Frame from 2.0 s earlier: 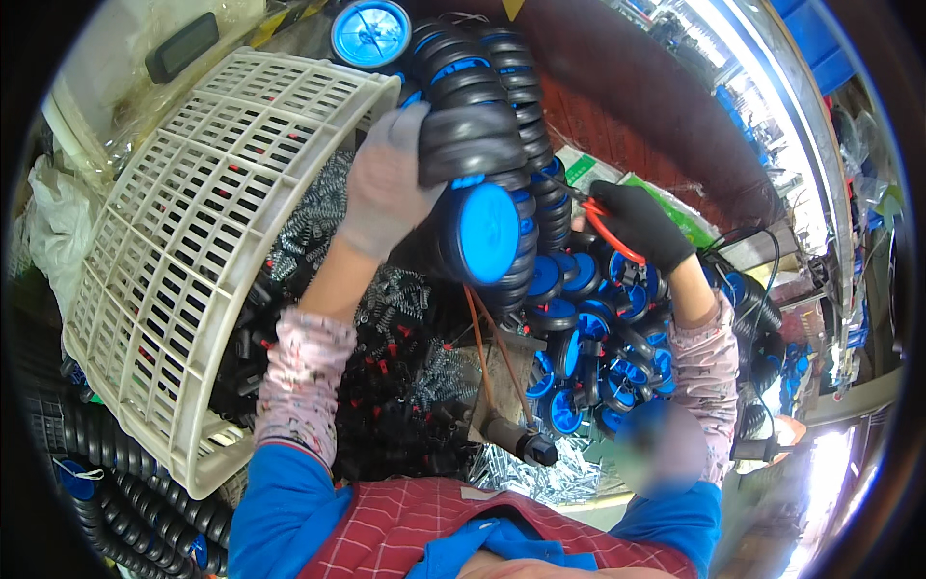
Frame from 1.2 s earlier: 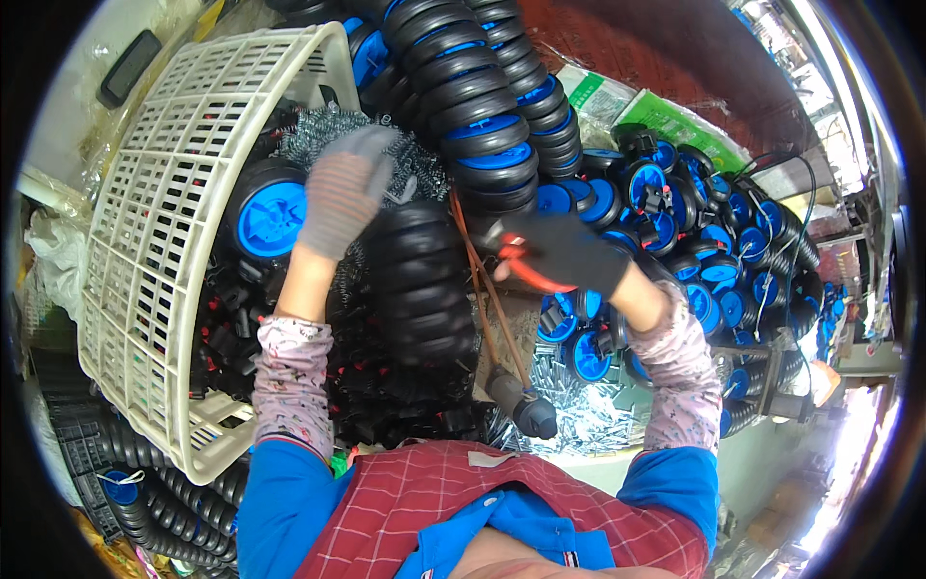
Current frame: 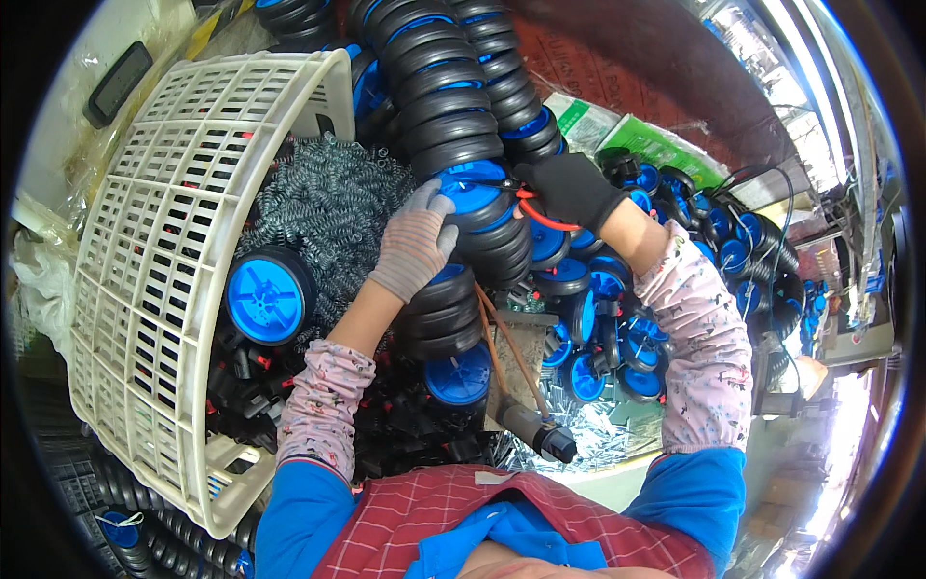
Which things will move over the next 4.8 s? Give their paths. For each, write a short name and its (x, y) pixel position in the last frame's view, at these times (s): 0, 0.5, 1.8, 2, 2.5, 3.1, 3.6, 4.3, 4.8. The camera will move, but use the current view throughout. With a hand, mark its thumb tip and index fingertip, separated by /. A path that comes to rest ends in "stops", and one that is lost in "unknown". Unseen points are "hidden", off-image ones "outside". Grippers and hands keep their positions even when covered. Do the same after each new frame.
red-handled scissors: (530, 206) (645, 399) (636, 412) stops
long bundle of black and blue wheels: (441, 94) (441, 94) (404, 145) (397, 150) (369, 224) (365, 219) (366, 249) (396, 211) (410, 206)
white tie string: hidden hidden hidden hidden (299, 260) hidden hidden (487, 461) (449, 391)
left hand: (450, 226)/(449, 202) (453, 144)/(448, 121) (469, 57)/(460, 8) (472, 65)/(454, 29) (364, 286)/(352, 276) (346, 320)/(340, 314) (383, 335)/(361, 310) (406, 307)/(414, 275) (430, 330)/(435, 297)
right hand: (519, 212)/(519, 180) (636, 388)/(644, 381) (550, 271)/(567, 239) (554, 263)/(574, 234) (490, 219)/(482, 192) (280, 292)/(274, 284) (285, 383)/(282, 367) (522, 385)/(508, 364) (431, 254)/(430, 251)

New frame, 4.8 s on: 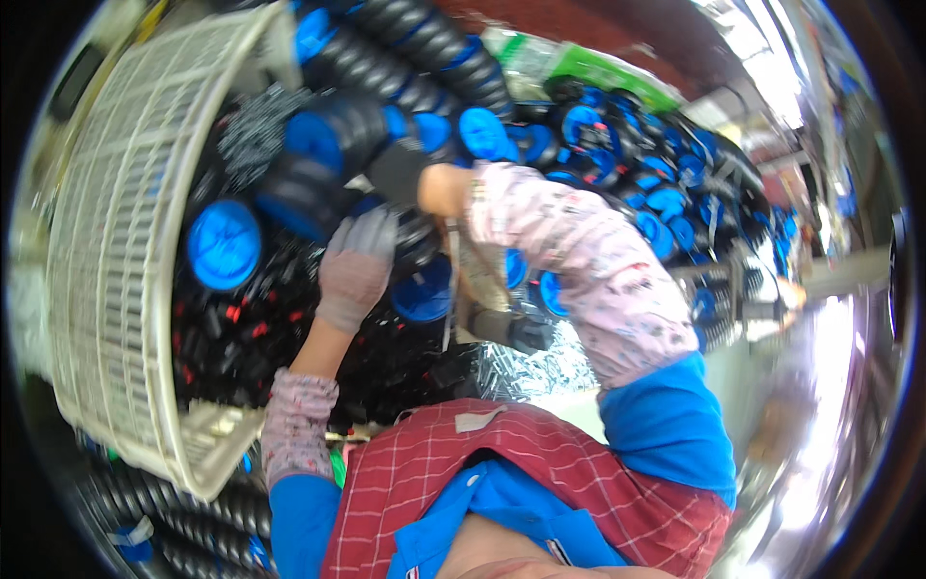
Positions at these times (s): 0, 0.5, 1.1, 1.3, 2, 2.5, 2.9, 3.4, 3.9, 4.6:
white tie string: (408, 280) (368, 222) hidden hidden hidden hidden hidden hidden hidden hidden
black wheel with blue hub: hidden hidden (296, 279) (313, 307) (353, 411) (372, 476) (422, 424) (457, 420) (472, 465) (453, 468)
left hand: (390, 250)/(390, 213) (344, 240)/(330, 210) (310, 301)/(289, 289) (328, 332)/(300, 320) (377, 446)/(318, 445) (386, 502)/(341, 488) (408, 447)/(391, 423) (452, 437)/(436, 407) (460, 476)/(464, 444) (435, 483)/(449, 451)
right hand: (384, 183)/(383, 182) (257, 149)/(261, 147) (668, 394)/(674, 384) (598, 466)/(596, 464) (584, 362)/(585, 365) (535, 398)/(538, 395) (512, 365)/(517, 358) (490, 424)/(489, 414) (485, 474)/(472, 465) (469, 469)/(456, 466)

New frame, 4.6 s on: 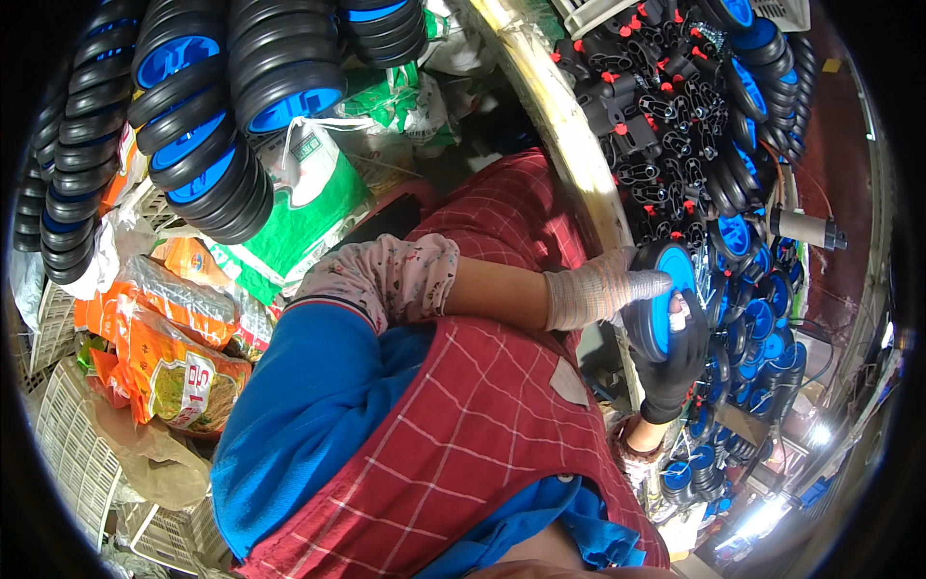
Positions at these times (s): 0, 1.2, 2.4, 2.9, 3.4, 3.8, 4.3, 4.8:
short stack of black and blue wheels: (741, 87) (741, 87) (735, 119) (698, 137) (672, 180) (746, 64) (740, 109) (740, 109)
black wheel with blue hub: (660, 300) (728, 294) (716, 278) (712, 276) (711, 275) (709, 273) (722, 274) (743, 270)
steel axle pin: hidden (709, 283) hidden hidden hidden hidden (704, 265) (729, 252)
left hand: (675, 279)/(674, 277) (666, 229)/(687, 217) (732, 135)/(757, 120) (734, 38)/(733, 21) (676, 177)/(693, 172) (755, 97)/(779, 95) (709, 222)/(723, 219) (698, 285)/(704, 252)
right hand: (636, 332)/(677, 297) (721, 321)/(712, 303) (715, 304)/(703, 286) (712, 303)/(700, 287) (708, 300)/(699, 285) (709, 299)/(700, 285) (719, 298)/(711, 283) (736, 290)/(728, 276)

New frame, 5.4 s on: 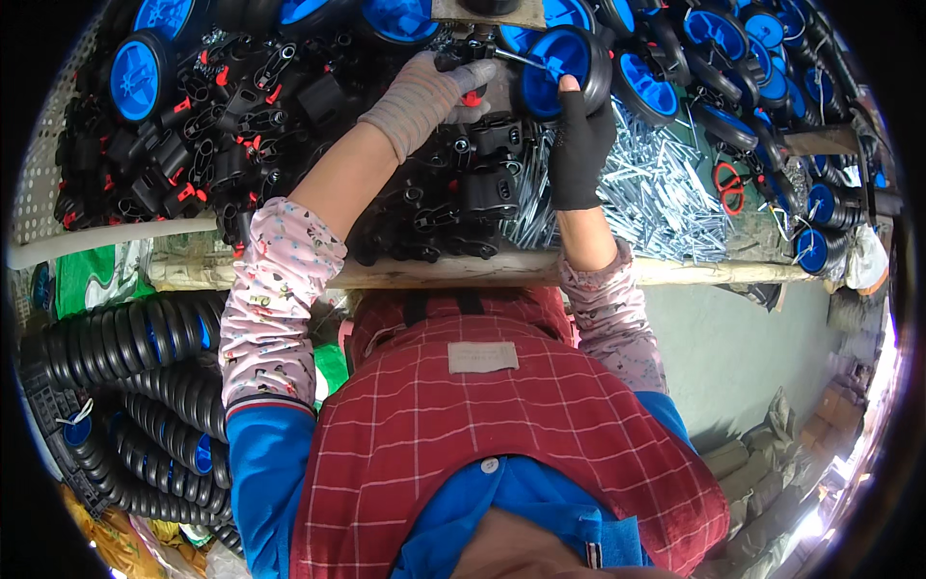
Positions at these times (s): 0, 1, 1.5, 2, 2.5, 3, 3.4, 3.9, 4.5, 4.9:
black wheel with blue hub: (564, 72) (526, 61) (544, 27) (578, 35) (578, 35) (578, 35) (578, 35) hidden hidden hidden
black wheel with blue hub: hidden hidden hidden (533, 93) (524, 108) (530, 109) (628, 118) (573, 76) (524, 64) (602, 39)
steel axle pin: hidden hidden hidden (604, 109) (620, 126) (541, 105) (599, 125) (526, 61) hidden hidden
black plastic bracket with red tab: (466, 72) (498, 85) (550, 57) (596, 37) (596, 37) (596, 37) (596, 37) hidden hidden hidden
black plastic bracket with red tab: hidden hidden hidden hidden hidden hidden (493, 197) (472, 75) (475, 73) (567, 36)
left hand: (495, 69)/(478, 71) (462, 85)/(449, 71) (485, 112)/(474, 77) (522, 123)/(509, 71) (503, 115)/(480, 78) (501, 82)/(521, 89) (476, 233)/(471, 174) (476, 67)/(480, 81) (479, 76)/(469, 83) outside
right hand: (570, 78)/(574, 68) (523, 88)/(555, 57) (584, 47)/(571, 32) (603, 109)/(599, 95) (623, 123)/(634, 85) (555, 211)/(564, 91) (650, 142)/(649, 127) (579, 93)/(585, 79) (493, 83)/(541, 45) (620, 14)/outside

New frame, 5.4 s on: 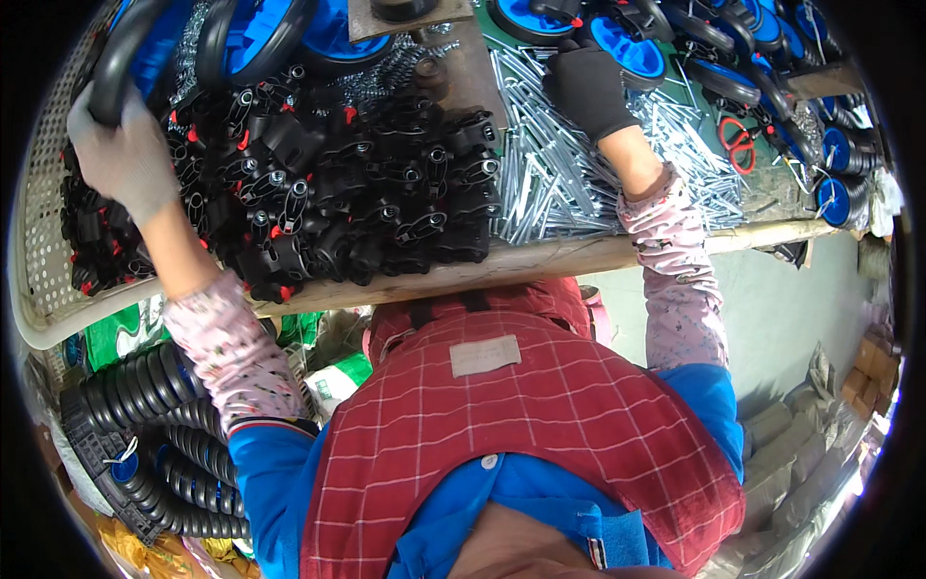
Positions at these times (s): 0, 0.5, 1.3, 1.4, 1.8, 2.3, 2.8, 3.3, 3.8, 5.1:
black wheel with blue hub: (145, 51) (385, 183) (446, 217) (449, 208) (585, 101) (574, 97) (539, 58) (493, 54) (527, 36) hidden
black wheel with blue hub: hidden hidden hidden hidden hidden hidden hidden hidden (252, 45) (441, 220)
steel axle pin: hidden (539, 43) (565, 86) (568, 92) (581, 115) (556, 102) (482, 48) hidden hidden hidden
black plastic bracket with red tab: hidden hidden hidden hidden (327, 123) (407, 102) (430, 74) (433, 76) (480, 59) hidden
left hand: (140, 82)/(115, 76) (370, 224)/(376, 215) (426, 243)/(443, 222) (419, 221)/(427, 181) (284, 145)/(325, 111) (380, 116)/(384, 85) (420, 66)/(428, 69) (426, 65)/(430, 73) (260, 33)/(211, 16) (433, 247)/(420, 224)
right hand: (547, 72)/(560, 69) (532, 57)/(535, 48) (503, 353)/(387, 188) (494, 290)/(423, 185) (629, 121)/(621, 102) (606, 111)/(601, 87) (543, 70)/(549, 60) (477, 79)/(505, 48) (525, 6)/(538, 1) (504, 309)/(443, 188)

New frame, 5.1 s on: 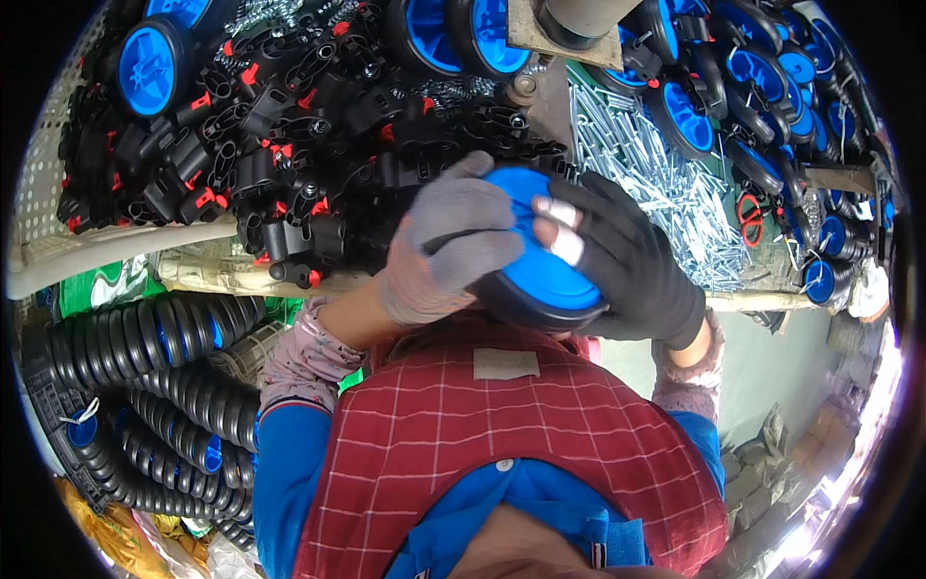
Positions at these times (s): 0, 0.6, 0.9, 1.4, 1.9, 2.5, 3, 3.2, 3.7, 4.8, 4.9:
black wheel with blue hub: (532, 246) (629, 156) (616, 114) (579, 93) (715, 81) hidden hidden hidden hidden hidden hidden
black wheel with blue hub: (427, 32) (427, 32) (427, 32) (427, 32) (436, 5) (428, 115) (525, 137) (627, 139) (645, 120) (587, 91) (582, 94)
steel axle pin: hidden (608, 159) (578, 88) hidden hidden hidden hidden hidden hidden hidden hidden
steel axle pin: hidden hidden hidden hidden hidden (626, 116) (624, 106) (624, 103) (622, 94) hidden hidden
black plastic bracket with red tab: hidden (425, 123) (519, 93) (527, 97) hidden hidden hidden hidden hidden hidden hidden
black plastic bracket with red tab: hidden hidden hidden hidden hidden hidden hidden hidden (548, 138) (530, 97) (531, 96)
left hand: (516, 269)/(522, 248) (402, 160)/(414, 105) (544, 103)/(521, 104) (552, 96)/(526, 117) (464, 56)/(480, 43) (412, 114)/(384, 71) (479, 85)/(515, 84) (570, 98)/(586, 119) (559, 163)/(551, 118) (554, 93)/(530, 103) (554, 92)/(529, 103)
right hand: (563, 339)/(545, 217) (666, 181)/(655, 159) (615, 135)/(625, 119) (554, 125)/(595, 84) (717, 46)/(704, 41) (666, 98)/(662, 84) (533, 257)/(531, 105) (619, 188)/(647, 124) (652, 139)/(652, 132) (557, 108)/(596, 76) (553, 109)/(596, 75)

